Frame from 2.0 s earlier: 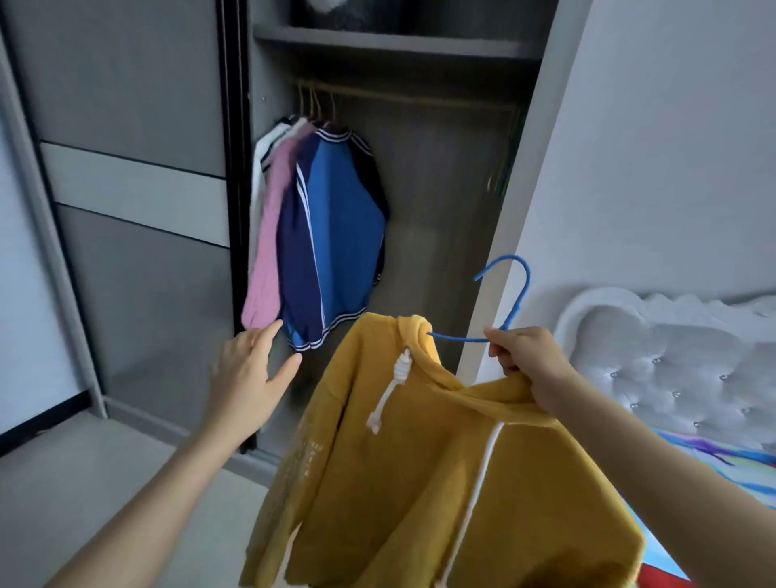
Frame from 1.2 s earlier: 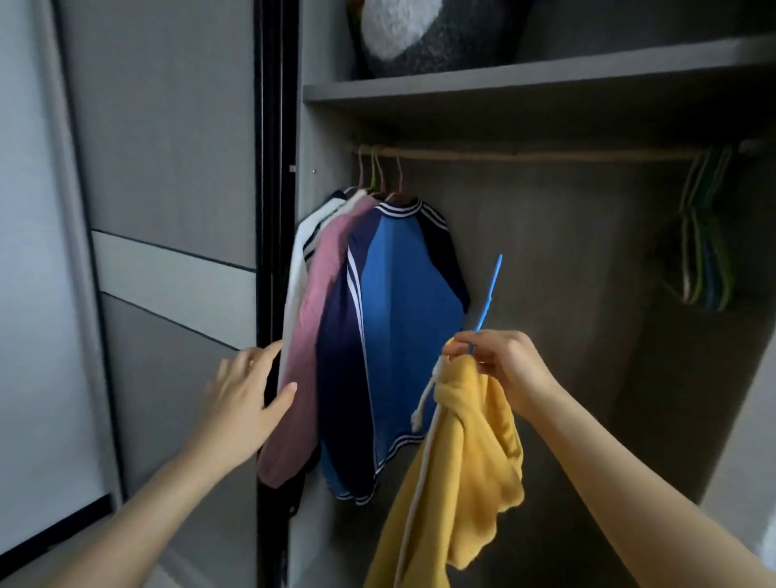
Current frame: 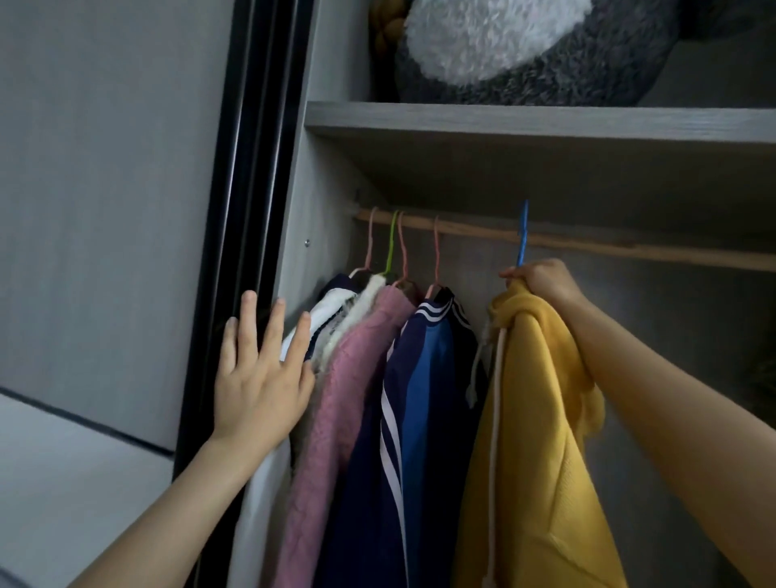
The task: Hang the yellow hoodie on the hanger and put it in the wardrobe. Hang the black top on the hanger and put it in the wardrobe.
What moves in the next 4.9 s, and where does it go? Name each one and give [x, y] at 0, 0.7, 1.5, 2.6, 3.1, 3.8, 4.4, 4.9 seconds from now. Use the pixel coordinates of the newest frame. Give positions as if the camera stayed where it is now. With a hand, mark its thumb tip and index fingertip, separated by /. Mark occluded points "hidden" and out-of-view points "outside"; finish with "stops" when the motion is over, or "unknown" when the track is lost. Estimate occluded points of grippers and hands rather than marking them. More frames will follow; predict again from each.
yellow hoodie: [533, 455] [444, 433] [428, 433] [428, 433] [428, 433] hidden hidden hidden
blue hanger: [521, 257] [455, 262] [459, 276] [459, 276] hidden hidden hidden hidden
left hand: [304, 352]/[293, 313] [295, 351]/[281, 319] [552, 439]/[552, 388] [702, 518]/[672, 468] outside unknown
right hand: [513, 269]/[502, 268] [442, 281]/[439, 287] [713, 350]/[722, 373] outside outside unknown

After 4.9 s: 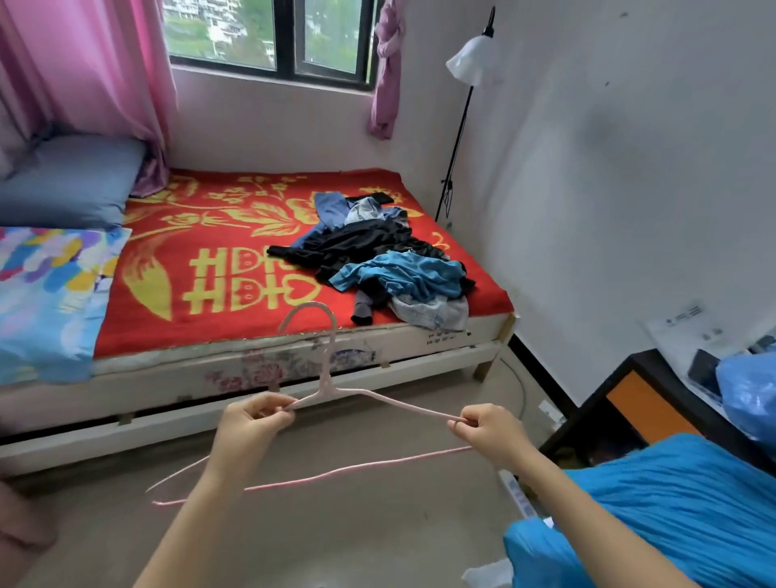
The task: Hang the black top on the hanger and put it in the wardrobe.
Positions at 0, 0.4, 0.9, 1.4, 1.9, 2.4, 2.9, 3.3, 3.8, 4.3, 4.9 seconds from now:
pink hanger: [330, 406] [362, 330] [420, 266] [390, 237] [374, 220] [410, 225] [437, 223] [418, 224] [416, 233] [409, 180] [357, 121]
black top: [339, 244] [339, 244] [339, 244] [339, 244] [339, 244] [339, 244] [339, 244] [339, 244] [354, 252] [365, 210] [343, 170]
left hand: [295, 412]/[302, 407] [335, 330]/[342, 323] [402, 268]/[408, 263] [375, 243]/[379, 237] [359, 227]/[367, 206] [363, 219]/[372, 210] [370, 217]/[374, 214] [351, 214]/[355, 213] [344, 229]/[349, 226] [352, 218]/[357, 217] [329, 149]/[315, 146]
right hand: [448, 419]/[469, 437] [446, 359]/[461, 371] [482, 289]/[497, 291] [440, 252]/[452, 252] [382, 232]/[387, 228] [411, 217]/[406, 219] [431, 211]/[427, 215] [407, 219]/[406, 224] [401, 237]/[402, 239] [404, 188]/[400, 185] [347, 116]/[344, 111]

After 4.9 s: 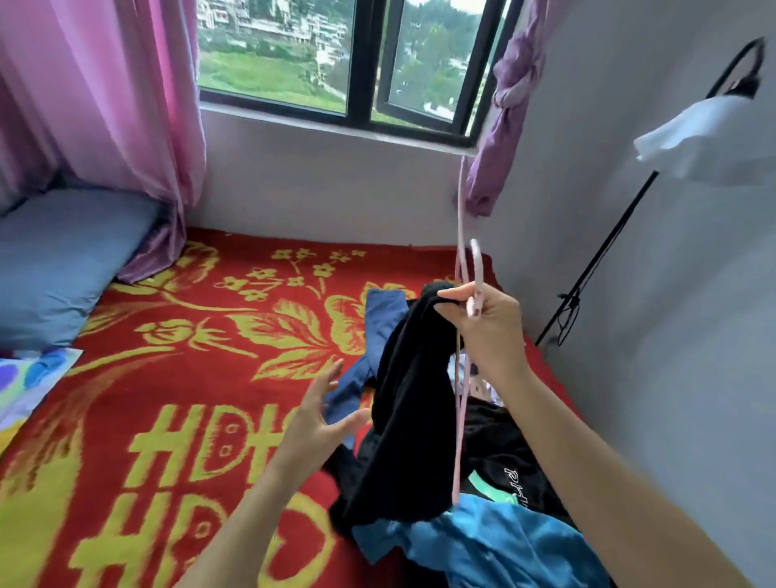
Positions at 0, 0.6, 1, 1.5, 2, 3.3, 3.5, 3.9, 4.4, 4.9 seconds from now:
pink hanger: [464, 333] [434, 267] [495, 319] [433, 536] [375, 540] [252, 516] [274, 506] [337, 520] [338, 539] [392, 490]
black top: [406, 418] [331, 441] [367, 437] [324, 558] outside outside outside outside outside [278, 550]
left hand: [374, 405]/[347, 357] [294, 393]/[303, 364] [282, 404]/[274, 377] outside/[270, 583] outside [279, 564]/[241, 531] [262, 570]/[267, 547] outside/[263, 578] outside/[204, 564] [207, 545]/[229, 539]
right hand: [440, 307]/[435, 303] [400, 306]/[423, 298] [471, 345]/[487, 340] [424, 541]/[427, 526] [370, 526]/[353, 541] [263, 568]/[290, 551] [289, 541]/[318, 529] [321, 542]/[319, 519] [313, 545]/[336, 516] [385, 523]/[401, 510]

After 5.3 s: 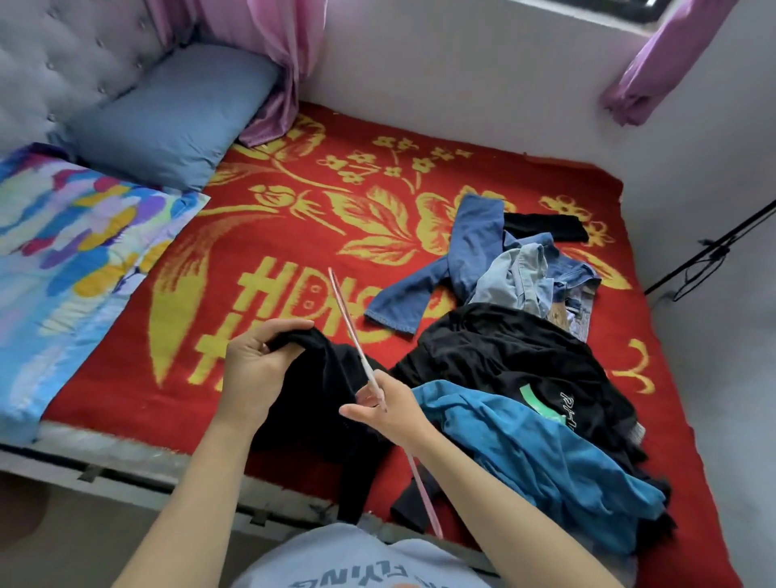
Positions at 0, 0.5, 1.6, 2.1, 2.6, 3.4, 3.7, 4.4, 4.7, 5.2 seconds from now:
pink hanger: [378, 394] [396, 365] [398, 357] [479, 310] [509, 334] [543, 343] [546, 341] [536, 348] [514, 343] [494, 355]
black top: [321, 400] [331, 404] [345, 377] [354, 374] [341, 424] [342, 415] [343, 412] [347, 421] [353, 424] [379, 369]
left hand: [303, 339]/[319, 325] [322, 328]/[329, 315] [334, 300]/[339, 288] [311, 345]/[321, 334] [343, 368]/[348, 373] [335, 351]/[343, 357] [335, 346]/[345, 350] [353, 358]/[366, 352] [387, 357]/[391, 347] [349, 354]/[309, 285]
right hand: [339, 409]/[366, 404] [367, 382]/[381, 384] [377, 372]/[387, 375] [458, 311]/[488, 304] [504, 306]/[507, 326] [545, 288]/[552, 332] [543, 281]/[553, 327] [542, 298]/[551, 338] [511, 284]/[513, 324] [512, 312]/[504, 346]

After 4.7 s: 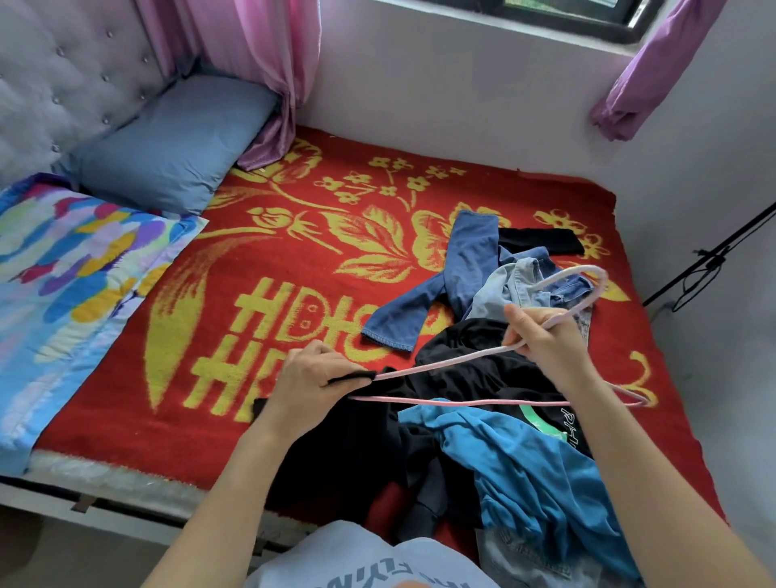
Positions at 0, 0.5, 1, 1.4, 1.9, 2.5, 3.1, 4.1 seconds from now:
pink hanger: [503, 361] [485, 373] [492, 373] [513, 369] [488, 359] [452, 342] [383, 277] [247, 292]
black top: [342, 449] [369, 390] [381, 391] [377, 384] [361, 414] [366, 419] [334, 378] [295, 375]
left hand: [375, 379]/[380, 368] [339, 376]/[297, 307] [348, 382]/[297, 324] [317, 335]/[333, 308] [375, 325]/[374, 282] [434, 346]/[411, 349] [340, 268]/[359, 282] [202, 297]/[216, 284]
right hand: [499, 302]/[501, 342] [502, 329]/[495, 364] [511, 333]/[505, 359] [533, 334]/[528, 366] [495, 307]/[494, 352] [437, 295]/[452, 339] [591, 298]/[570, 296] [458, 343]/[490, 357]

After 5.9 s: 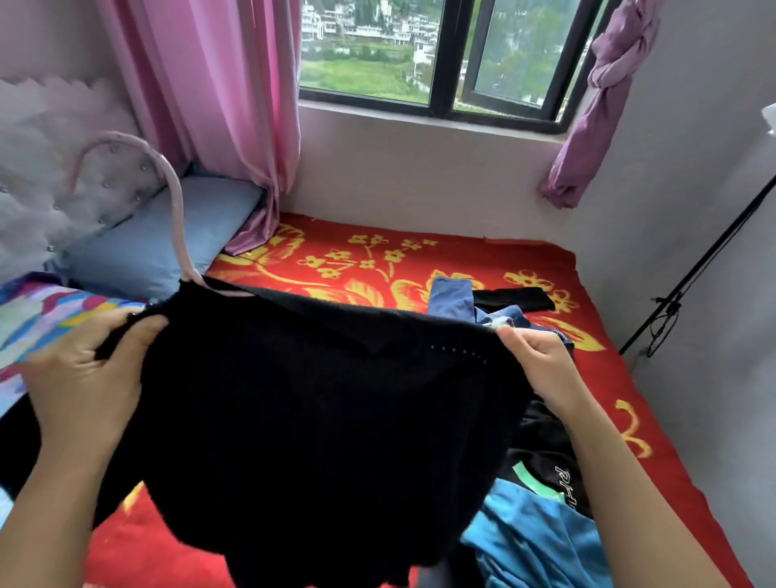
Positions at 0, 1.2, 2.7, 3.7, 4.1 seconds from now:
pink hanger: [204, 289] [343, 377] [244, 448] hidden hidden
black top: [321, 430] [345, 471] [244, 563] hidden hidden
left hand: [148, 312]/[133, 287] [300, 388]/[301, 392] outside unknown
right hand: [483, 330]/[508, 362] [423, 374]/[420, 380] [280, 416]/[270, 430] outside unknown

